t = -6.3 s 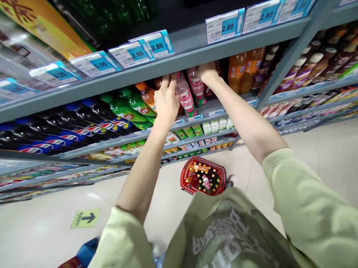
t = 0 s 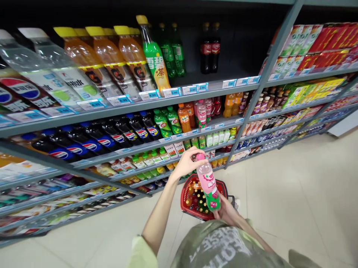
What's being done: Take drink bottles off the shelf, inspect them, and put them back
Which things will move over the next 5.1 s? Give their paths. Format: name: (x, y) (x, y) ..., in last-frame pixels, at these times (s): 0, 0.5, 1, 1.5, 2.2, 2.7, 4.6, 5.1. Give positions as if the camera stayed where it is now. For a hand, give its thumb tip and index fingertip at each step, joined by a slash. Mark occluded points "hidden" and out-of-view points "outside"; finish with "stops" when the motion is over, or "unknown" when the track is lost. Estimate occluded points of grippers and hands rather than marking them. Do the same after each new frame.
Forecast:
pink-label drink bottle with pink cap: (208, 182) (216, 184) (217, 186) (218, 182) (232, 170) (245, 143) (233, 114) (239, 107)
left hand: (208, 160)/(206, 157) (215, 153)/(207, 158) (216, 157)/(211, 161) (212, 155)/(213, 159) (219, 150)/(219, 152) (235, 138)/(232, 135) (234, 118)/(231, 115) (230, 112)/(226, 109)
right hand: (217, 191)/(213, 208) (215, 202)/(223, 221) (214, 202)/(207, 217) (227, 195)/(216, 199) (229, 190)/(242, 184) (245, 160)/(240, 163) (216, 120)/(216, 115) unknown

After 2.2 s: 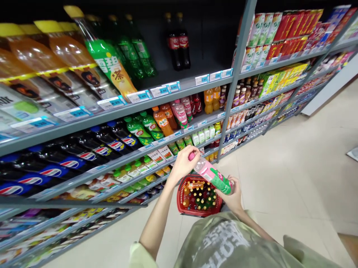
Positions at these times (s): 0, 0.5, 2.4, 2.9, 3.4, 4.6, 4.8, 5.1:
pink-label drink bottle with pink cap: (211, 173) (221, 143) (211, 112) (215, 104) (203, 107) (195, 106) stops
left hand: (199, 153)/(200, 155) (212, 138)/(209, 135) (212, 115)/(209, 113) (207, 110)/(203, 107) (202, 104)/(197, 102) (191, 99)/(187, 100) stops
right hand: (217, 189)/(228, 180) (228, 156)/(225, 159) (197, 119)/(196, 113) unknown

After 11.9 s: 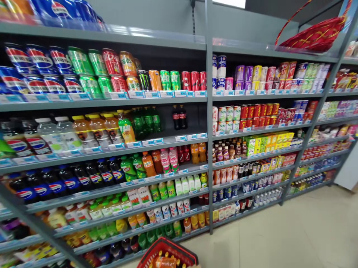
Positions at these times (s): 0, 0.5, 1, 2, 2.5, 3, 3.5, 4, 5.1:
red Sting bottle with black cap: hidden (200, 250) (194, 248) (195, 242) (196, 243) (194, 247) (198, 254) (200, 253) (194, 256)

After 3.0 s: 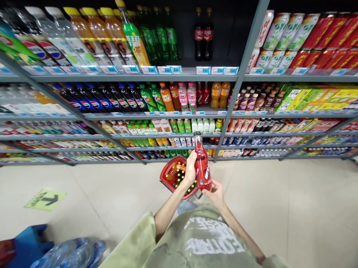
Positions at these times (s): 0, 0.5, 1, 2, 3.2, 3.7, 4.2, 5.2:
red Sting bottle with black cap: (202, 165) (206, 169) (208, 169) (202, 170) (202, 167) (190, 164) (167, 162) (166, 137)
right hand: (201, 192)/(202, 183) (220, 182)/(199, 196) (220, 183)/(206, 197) (201, 194)/(204, 183) (210, 185)/(211, 185) (191, 187)/(197, 170) (163, 179)/(167, 167) (172, 134)/(175, 130)

